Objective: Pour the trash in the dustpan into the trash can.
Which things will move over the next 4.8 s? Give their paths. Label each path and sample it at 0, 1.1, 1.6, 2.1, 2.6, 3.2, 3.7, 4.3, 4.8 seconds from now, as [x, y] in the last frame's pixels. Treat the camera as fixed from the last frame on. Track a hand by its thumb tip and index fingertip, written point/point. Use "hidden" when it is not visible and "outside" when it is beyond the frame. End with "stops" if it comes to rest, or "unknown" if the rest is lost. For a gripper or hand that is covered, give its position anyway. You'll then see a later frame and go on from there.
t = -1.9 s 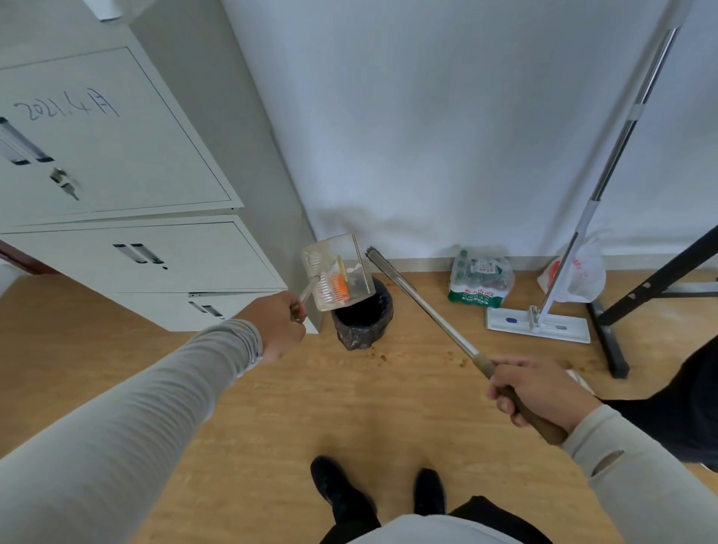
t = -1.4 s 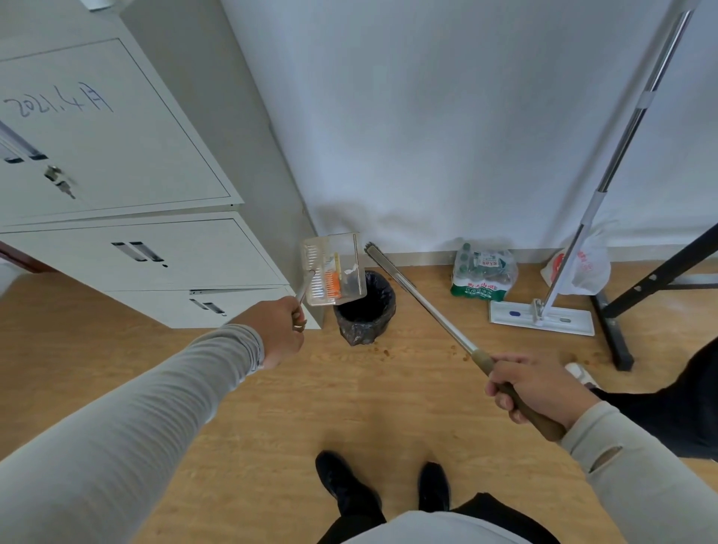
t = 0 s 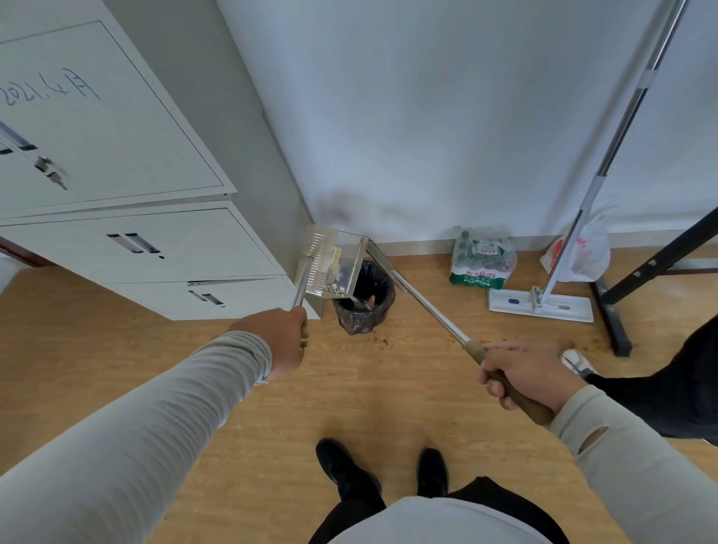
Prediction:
translucent long-handled dustpan: [332, 262] [348, 247] [349, 249] [348, 247] [345, 241] [355, 250] [357, 244] [356, 253] [352, 255]
broom with metal shaft and brown grip: [441, 319] [446, 316] [445, 321] [445, 323] [447, 326] [454, 332] [455, 333] [453, 337] [447, 342]
left hand: [296, 339]/[299, 333] [313, 356]/[316, 340] [303, 374]/[305, 354] [301, 381]/[303, 360] [307, 408]/[310, 397] [318, 413]/[319, 396] [316, 418]/[316, 401] [323, 420]/[323, 400] [328, 414]/[325, 395]
right hand: [484, 369]/[473, 370] [487, 366]/[482, 373] [483, 370]/[479, 378] [484, 371]/[479, 382] [486, 376]/[481, 387] [497, 385]/[494, 392] [498, 387]/[496, 398] [493, 390]/[488, 402] [482, 385]/[481, 401]

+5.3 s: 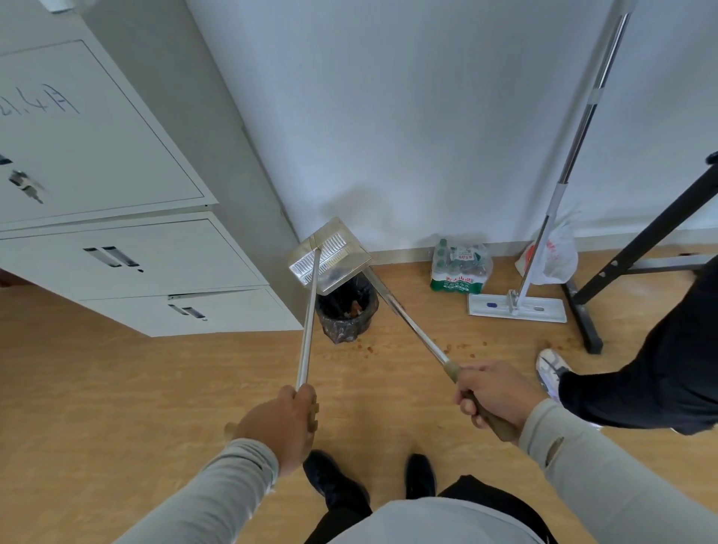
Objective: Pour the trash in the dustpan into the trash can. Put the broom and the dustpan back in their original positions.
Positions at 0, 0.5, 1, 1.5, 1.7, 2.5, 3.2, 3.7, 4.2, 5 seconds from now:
translucent long-handled dustpan: [329, 257] [329, 264] [331, 275] [339, 312] [323, 363] [367, 362] [406, 281] [378, 267] [390, 264] [395, 260]
broom with metal shaft and brown grip: [423, 337] [425, 342] [440, 333] [471, 334] [466, 358] [434, 317] [450, 236] [417, 225] stops
left hand: [314, 420]/[310, 400] [316, 420]/[312, 396] [292, 365]/[294, 352] [227, 315]/[227, 323] [230, 338]/[227, 350] [333, 325]/[336, 339] [404, 278]/[394, 277] [397, 268]/[390, 274] [400, 270]/[393, 278] [401, 277]/[398, 277]
right hand: [458, 384]/[457, 396] [462, 387]/[460, 401] [486, 386]/[474, 390] [530, 384]/[510, 383] [517, 406]/[500, 383] [465, 290]/[450, 302] [478, 236]/[465, 224] [436, 213]/[436, 217] [428, 219]/[432, 223] [426, 213]/[432, 218]

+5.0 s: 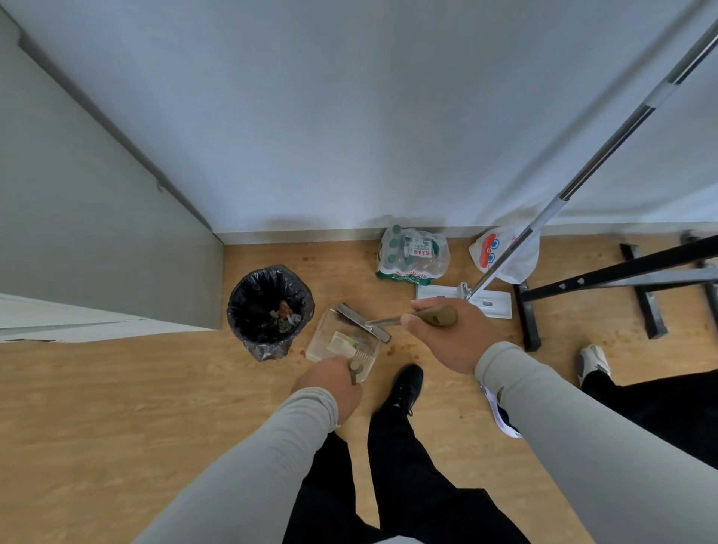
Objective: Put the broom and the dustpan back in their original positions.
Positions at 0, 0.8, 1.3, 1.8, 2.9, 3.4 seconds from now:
translucent long-handled dustpan: [343, 347] [352, 311] [349, 306] [343, 306] [353, 306] [353, 308]
broom with metal shaft and brown grip: [390, 322] [398, 286] [390, 277] [385, 275] [397, 273] [398, 280]
left hand: [353, 382]/[348, 379] [389, 328]/[377, 318] [397, 314]/[383, 298] [395, 316]/[377, 279] [398, 313]/[392, 287] [392, 318]/[389, 301]
right hand: [405, 314]/[408, 303] [415, 278]/[410, 264] [409, 264]/[413, 264] [401, 264]/[401, 263] [394, 270]/[408, 283] [390, 276]/[405, 288]

